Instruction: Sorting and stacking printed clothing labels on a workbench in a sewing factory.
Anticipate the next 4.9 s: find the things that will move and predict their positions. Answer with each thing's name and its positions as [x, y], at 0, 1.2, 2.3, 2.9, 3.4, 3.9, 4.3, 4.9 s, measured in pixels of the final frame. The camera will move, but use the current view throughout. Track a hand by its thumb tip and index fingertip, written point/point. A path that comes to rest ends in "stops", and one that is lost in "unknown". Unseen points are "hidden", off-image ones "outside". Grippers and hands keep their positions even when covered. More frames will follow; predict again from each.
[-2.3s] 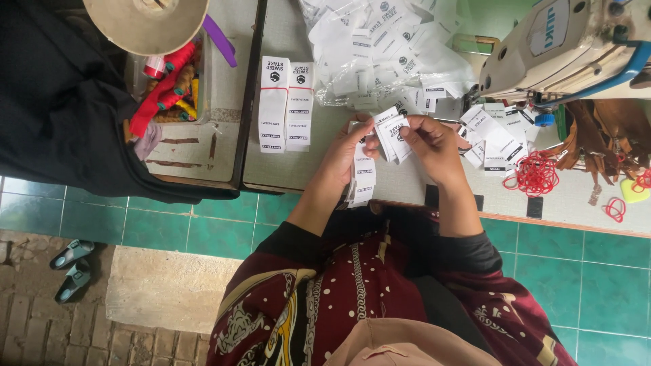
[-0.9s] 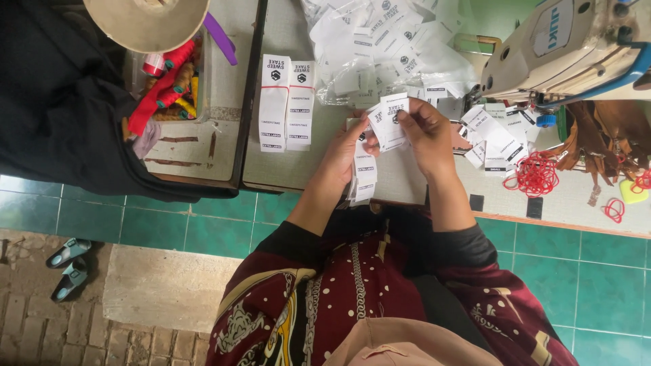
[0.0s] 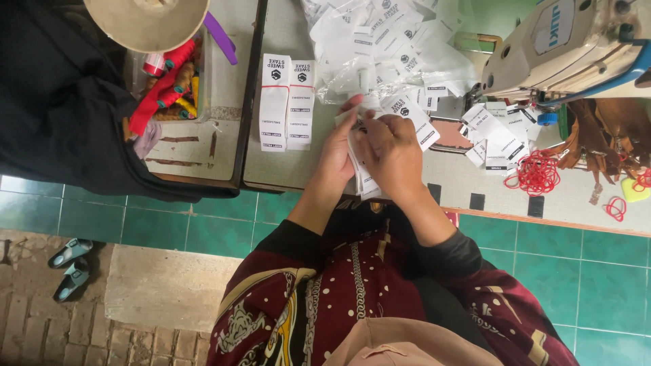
stack of white printed labels: [362, 171] [358, 151] [358, 159] [362, 152] [364, 158] [362, 153] [359, 158] [359, 158]
white printed clothing label: [420, 128] [422, 131] [417, 130] [366, 134] [364, 151] hidden hidden hidden
left hand: [354, 109]/[358, 96] [351, 109]/[356, 98] [362, 121]/[370, 109] [370, 118]/[364, 104] [358, 109]/[356, 98] [356, 112]/[357, 102] [361, 113]/[360, 109] [368, 117]/[364, 109]
right hand: [361, 132]/[368, 126] [408, 139]/[431, 118] [418, 130]/[421, 121] [369, 150]/[369, 153] [375, 147]/[375, 146] [405, 129]/[415, 109] [408, 130]/[414, 114] [420, 120]/[418, 117]

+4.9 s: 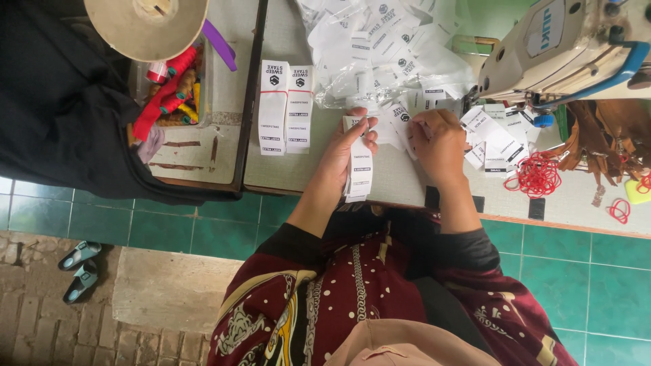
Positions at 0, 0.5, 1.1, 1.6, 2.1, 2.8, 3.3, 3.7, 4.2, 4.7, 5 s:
white printed clothing label: [406, 128] [393, 131] [386, 144] [386, 137] [364, 137] [353, 136] [352, 144] hidden hidden hidden hidden
white printed clothing label: hidden hidden hidden hidden hidden [407, 125] [407, 125] [404, 127] [390, 123] [388, 134] [387, 135]
left hand: [366, 120]/[363, 112] [379, 128]/[371, 114] [374, 131]/[366, 117] [370, 129]/[364, 116] [361, 119]/[357, 102] [345, 111]/[339, 96] [338, 108]/[348, 103] [348, 112]/[352, 104] [372, 119]/[362, 104] [372, 122]/[361, 106] [372, 128]/[365, 109]
right hand: [418, 122]/[416, 119] [394, 125]/[395, 120] [386, 141]/[386, 120] [396, 137]/[386, 147] [368, 138]/[383, 113] [343, 163]/[355, 139] [402, 136]/[418, 119] [415, 127]/[414, 125] [394, 121]/[394, 111] [395, 133]/[388, 111] [392, 136]/[383, 111]

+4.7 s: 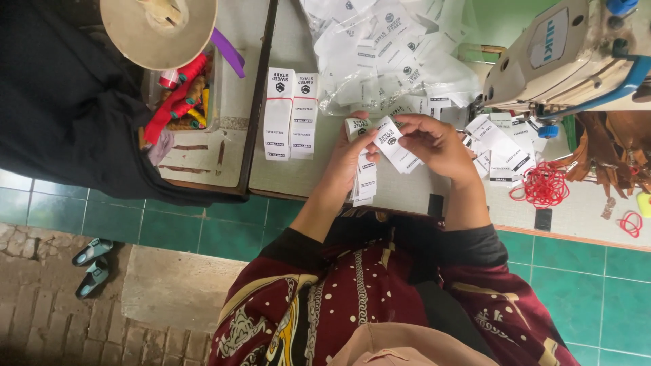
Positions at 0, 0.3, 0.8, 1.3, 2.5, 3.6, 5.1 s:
stack of white printed labels: [364, 169] [363, 170] [366, 171] [365, 171] [367, 171] [357, 157] [362, 165]
white printed clothing label: [394, 144] [393, 145] [396, 152] [398, 145] [397, 153] [355, 145] [360, 152]
left hand: [378, 131]/[368, 115] [379, 137]/[372, 118] [382, 140]/[375, 120] [380, 136]/[372, 119] [383, 133]/[376, 119] [352, 116]/[350, 98] [356, 118]/[359, 109]
right hand: [401, 142]/[395, 120] [398, 145]/[389, 120] [397, 146]/[388, 139] [403, 144]/[397, 136] [404, 140]/[402, 138] [340, 177]/[353, 140] [368, 136]/[374, 125]

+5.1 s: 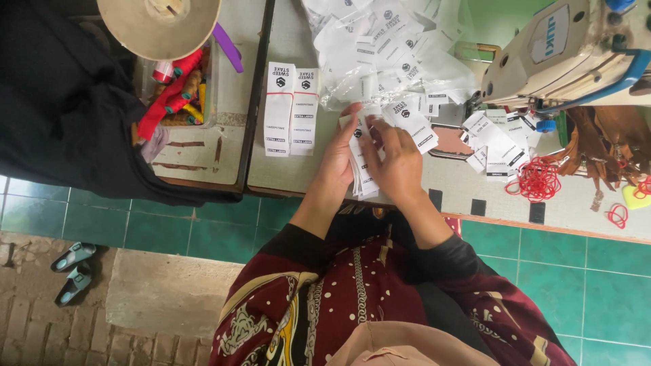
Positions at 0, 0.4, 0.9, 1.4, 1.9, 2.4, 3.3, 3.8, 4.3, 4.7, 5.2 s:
white printed clothing label: [414, 125] [414, 125] [422, 120] [434, 127] [377, 146] [369, 139] [358, 155] hidden hidden hidden hidden
white printed clothing label: hidden hidden hidden hidden [417, 127] [417, 127] [409, 126] [408, 128] [395, 153] [392, 159] [397, 163]
left hand: [355, 116]/[358, 107] [354, 117]/[358, 109] [356, 118]/[361, 109] [362, 122]/[363, 111] [361, 120]/[360, 108] [354, 115]/[348, 100] [357, 117]/[360, 108] [362, 120]/[363, 108] [372, 125]/[374, 112] [387, 137]/[379, 122] [385, 140]/[380, 125]
right hand: [368, 133]/[374, 122] [414, 121]/[424, 110] [408, 122]/[417, 114] [408, 126]/[418, 120] [355, 146]/[374, 148] [355, 161]/[367, 139] [413, 128]/[421, 119] [416, 125]/[417, 121] [399, 149]/[395, 145] [394, 153]/[395, 125] [398, 149]/[394, 147]

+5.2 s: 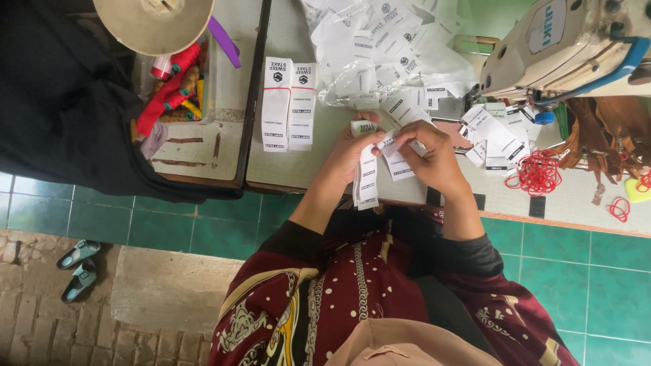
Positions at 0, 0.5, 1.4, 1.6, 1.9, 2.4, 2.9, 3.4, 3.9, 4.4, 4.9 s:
stack of white printed labels: [366, 169] [365, 170] [361, 164] [358, 152] [360, 150] [359, 153] [358, 154] [359, 154] [365, 163] stops
white printed clothing label: [396, 158] [397, 160] [359, 138] [357, 141] [358, 138] [358, 147] hidden hidden hidden hidden hidden
white printed clothing label: hidden hidden [418, 126] [418, 126] [418, 126] [418, 128] [421, 128] [421, 137] [393, 143] [386, 139] [396, 127]
left hand: [384, 135]/[379, 119] [385, 138]/[384, 121] [355, 113]/[355, 103] [346, 109]/[347, 101] [356, 113]/[347, 95] [350, 111]/[354, 99] [351, 112]/[355, 101] [355, 113]/[358, 101] [379, 128]/[379, 107] [380, 124]/[368, 102] [386, 134]/[376, 112]
right hand: [396, 144]/[393, 141] [399, 144]/[391, 136] [350, 148]/[368, 115] [354, 177]/[358, 133] [348, 163]/[357, 136] [413, 138]/[427, 121] [422, 133]/[428, 121] [435, 126]/[431, 124] [404, 138]/[401, 136] [387, 151]/[394, 127] [398, 129]/[400, 129]

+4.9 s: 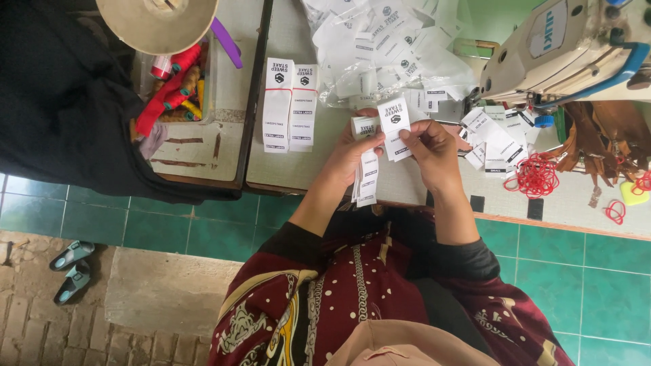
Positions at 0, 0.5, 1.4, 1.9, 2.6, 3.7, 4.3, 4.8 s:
stack of white printed labels: [366, 167] [367, 166] [365, 175] [365, 173] [365, 171] [359, 149] stops
white printed clothing label: [397, 129] [404, 123] [397, 139] [398, 142] [400, 146] [358, 143] stops
left hand: [386, 136]/[377, 113] [384, 135]/[375, 113] [392, 150]/[388, 123] [393, 150]/[389, 121] [388, 142]/[384, 116] [345, 109]/[345, 99] [342, 109]/[346, 96] [337, 109]/[348, 97]
right hand: [398, 131]/[401, 131] [412, 124]/[411, 128] [406, 137]/[410, 135] [405, 143]/[410, 139] [409, 150]/[410, 145] [347, 175]/[357, 131] [408, 136]/[410, 125] [414, 133]/[414, 123]

